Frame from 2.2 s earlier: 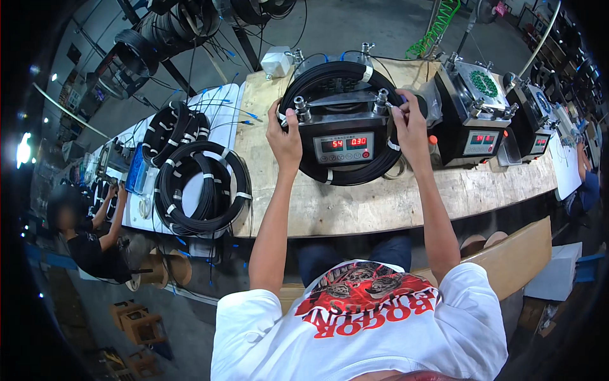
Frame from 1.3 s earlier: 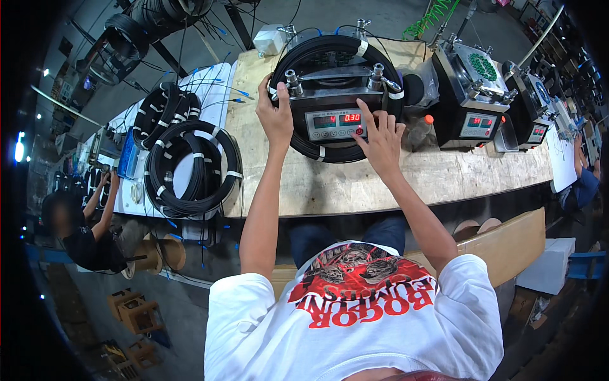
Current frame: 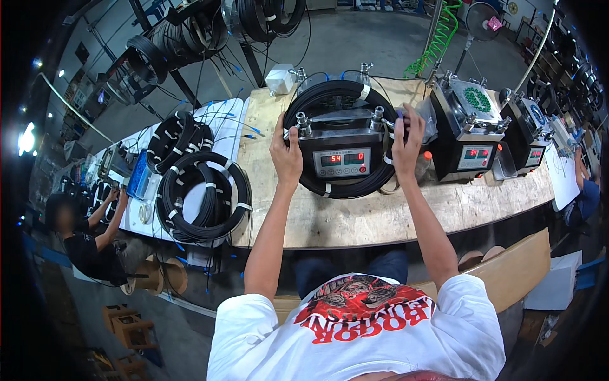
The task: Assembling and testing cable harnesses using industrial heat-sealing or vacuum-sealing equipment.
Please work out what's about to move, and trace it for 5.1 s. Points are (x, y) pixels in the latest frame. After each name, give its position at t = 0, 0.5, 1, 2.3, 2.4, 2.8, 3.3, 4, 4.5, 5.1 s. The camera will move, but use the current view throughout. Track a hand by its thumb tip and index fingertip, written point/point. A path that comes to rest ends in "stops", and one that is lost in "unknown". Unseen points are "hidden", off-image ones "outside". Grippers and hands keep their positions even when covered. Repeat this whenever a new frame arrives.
left hand: (294, 127)/(284, 117) (296, 128)/(285, 115) (293, 133)/(288, 134) (292, 72)/(301, 77) (290, 72)/(298, 77) (299, 72)/(295, 73) (314, 80)/(304, 70) (313, 77)/(309, 70) (314, 72)/(310, 66) (309, 79)/(312, 68)
right hand: (399, 122)/(403, 109) (392, 120)/(399, 110) (391, 119)/(396, 126) (376, 67)/(371, 75) (376, 67)/(371, 74) (377, 60)/(382, 57) (353, 76)/(366, 58) (359, 76)/(367, 58) (360, 74)/(367, 56) (364, 75)/(369, 61)

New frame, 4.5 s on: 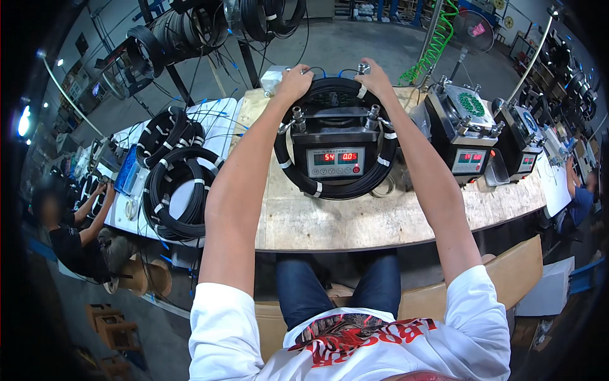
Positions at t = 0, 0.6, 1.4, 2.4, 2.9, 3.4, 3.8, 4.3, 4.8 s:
left hand: (310, 73)/(306, 68) (304, 79)/(308, 70) (304, 78)/(304, 71) (313, 74)/(301, 64) (298, 59)/(295, 62) (306, 62)/(298, 61) stops
right hand: (356, 77)/(363, 60) (360, 78)/(365, 66) (358, 79)/(362, 63) (355, 60)/(356, 58) (364, 55)/(361, 62) (366, 56)/(362, 64) (364, 57)/(360, 63) stops

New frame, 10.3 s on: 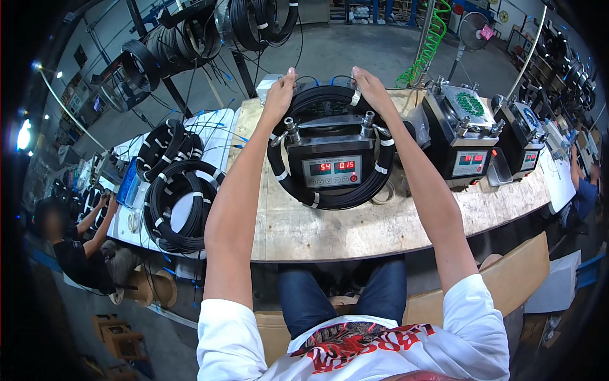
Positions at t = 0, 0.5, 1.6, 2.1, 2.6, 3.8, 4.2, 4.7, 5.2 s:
right hand: (355, 69)/(353, 69) (354, 69)/(355, 72) (355, 69)/(354, 70) (355, 69)/(355, 69) (355, 69)/(354, 70) (355, 70)/(356, 68) (358, 69)/(355, 69) (367, 63)/(357, 67) (368, 63)/(356, 68)

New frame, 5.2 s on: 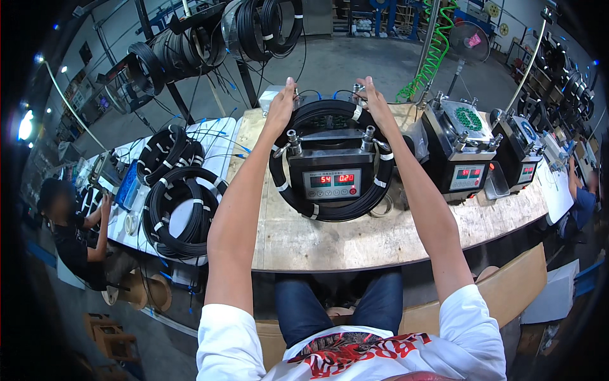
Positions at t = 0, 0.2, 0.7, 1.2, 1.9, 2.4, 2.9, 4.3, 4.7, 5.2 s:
left hand: (291, 79)/(295, 88) (288, 78)/(290, 84) (287, 78)/(289, 83) (287, 80)/(290, 86) (279, 79)/(292, 89) (285, 82)/(290, 100) (276, 81)/(290, 98) stops
right hand: (370, 78)/(358, 82) (369, 78)/(359, 83) (369, 79)/(359, 82) (366, 83)/(357, 86) (375, 80)/(362, 90) (373, 82)/(364, 94) (377, 80)/(366, 85) (373, 81)/(359, 89) stops

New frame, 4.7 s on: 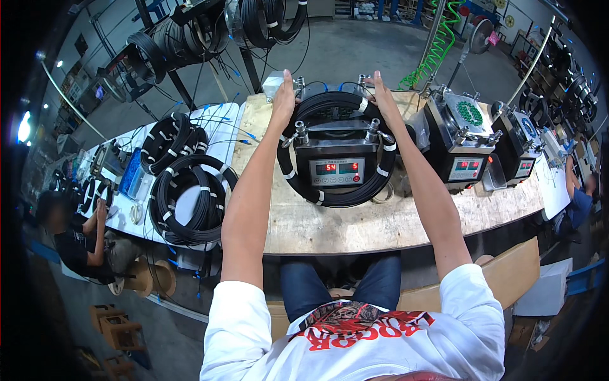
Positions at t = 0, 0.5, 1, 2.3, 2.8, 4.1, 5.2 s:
left hand: (286, 70)/(294, 84) (282, 71)/(294, 82) (278, 74)/(297, 89) (280, 74)/(304, 95) stops

